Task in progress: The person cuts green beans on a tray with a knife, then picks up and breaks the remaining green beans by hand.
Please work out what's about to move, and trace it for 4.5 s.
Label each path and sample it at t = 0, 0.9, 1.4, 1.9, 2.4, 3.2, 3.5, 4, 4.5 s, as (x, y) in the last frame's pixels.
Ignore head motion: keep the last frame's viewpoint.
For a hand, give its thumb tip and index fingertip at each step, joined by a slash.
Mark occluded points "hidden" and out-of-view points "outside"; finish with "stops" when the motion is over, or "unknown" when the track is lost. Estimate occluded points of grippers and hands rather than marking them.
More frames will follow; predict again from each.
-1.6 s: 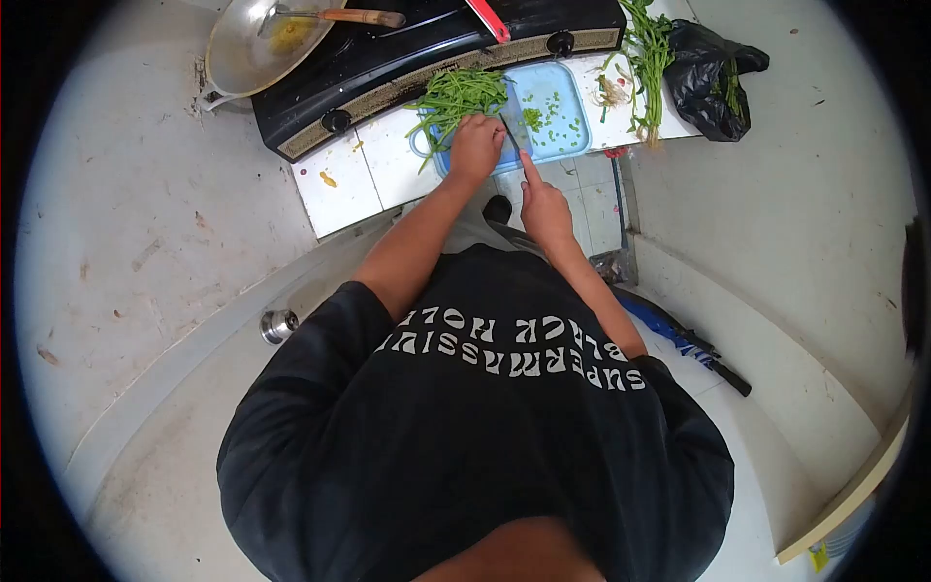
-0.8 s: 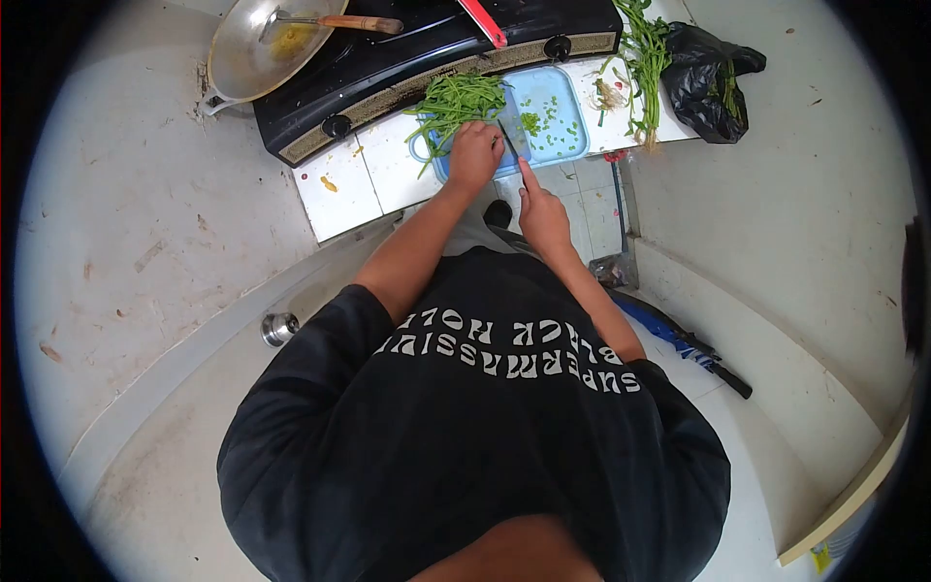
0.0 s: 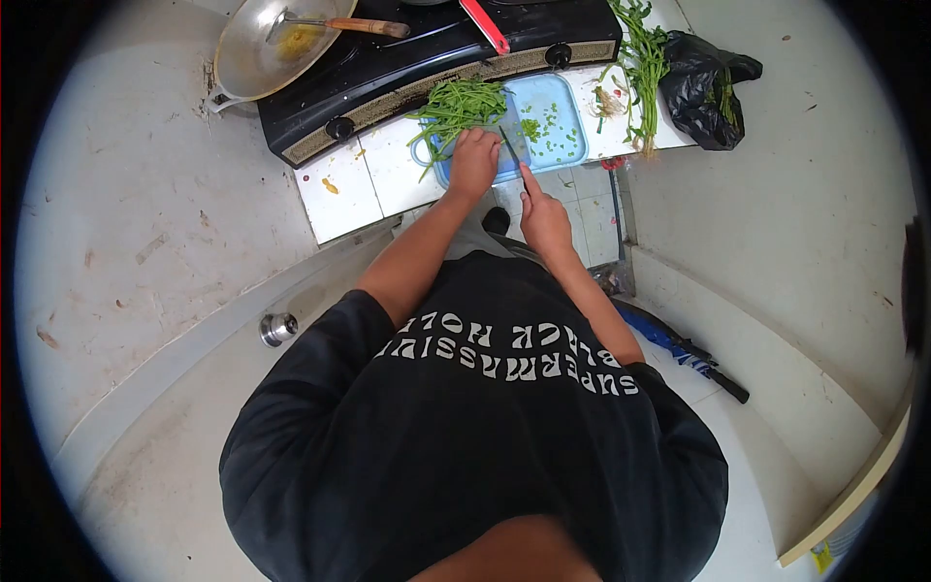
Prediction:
left hand: (498, 147)/(497, 142) (497, 148)/(496, 144) (497, 144)/(496, 139) (493, 148)/(492, 145) (489, 146)/(489, 142) (485, 146)/(485, 140) stops

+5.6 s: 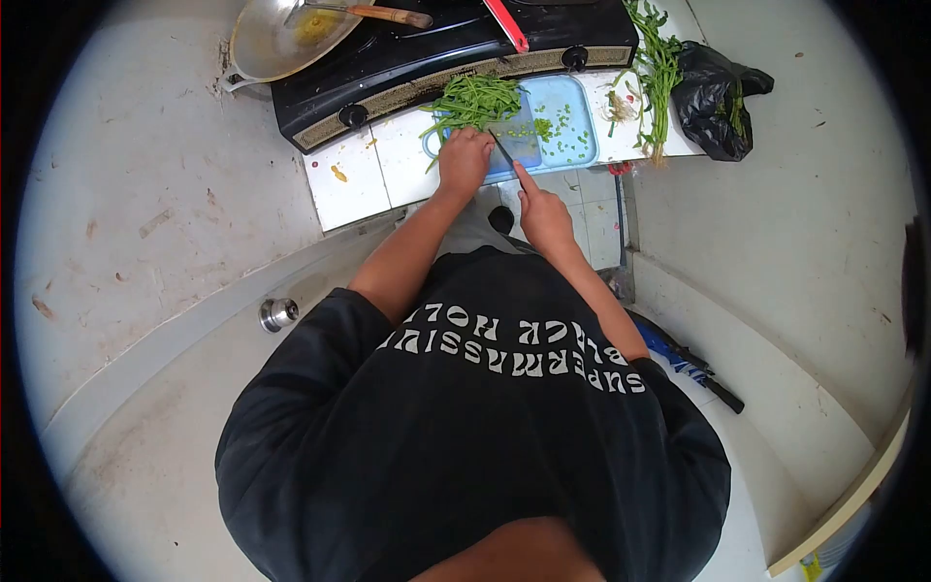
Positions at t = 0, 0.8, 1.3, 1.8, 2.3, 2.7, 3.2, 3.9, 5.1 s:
kitchen knife: (511, 160) (510, 164) (518, 160) (512, 169) (508, 166) (512, 171) (504, 165) (502, 167) (536, 144)
right hand: (522, 199)/(519, 165) (520, 203)/(518, 169) (526, 197)/(528, 163) (521, 207)/(519, 173) (518, 202)/(515, 168) (524, 213)/(523, 178) (514, 201)/(511, 166) (510, 203)/(508, 169) (540, 187)/(548, 156)

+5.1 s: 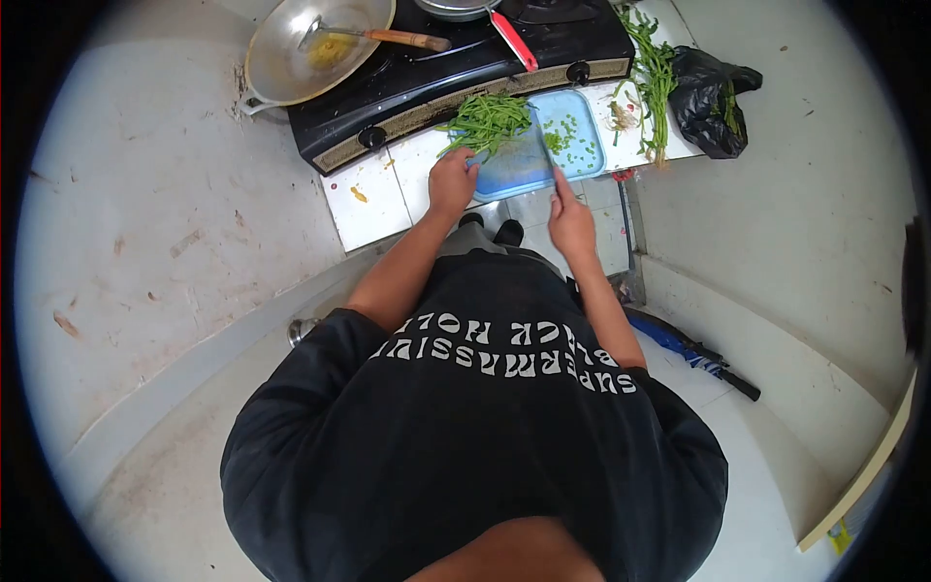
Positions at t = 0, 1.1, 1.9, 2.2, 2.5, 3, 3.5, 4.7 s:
kitchen knife: (550, 157) (582, 168) (544, 174) (541, 175) (546, 167) (538, 163) (540, 166) (531, 164)
green bean: hidden (462, 129) (522, 148) stops
left hand: (477, 168)/(472, 154) (455, 139)/(455, 133) (514, 161)/(528, 153) (516, 160)/(528, 152) (514, 161)/(526, 152) (521, 160)/(528, 153) (523, 156)/(522, 149) (520, 154)/(520, 150)
right hand: (556, 198)/(561, 168) (577, 203)/(589, 174) (541, 212)/(548, 183) (539, 213)/(546, 183) (541, 205)/(552, 175) (534, 200)/(544, 170) (537, 204)/(548, 173) (528, 201)/(539, 170)

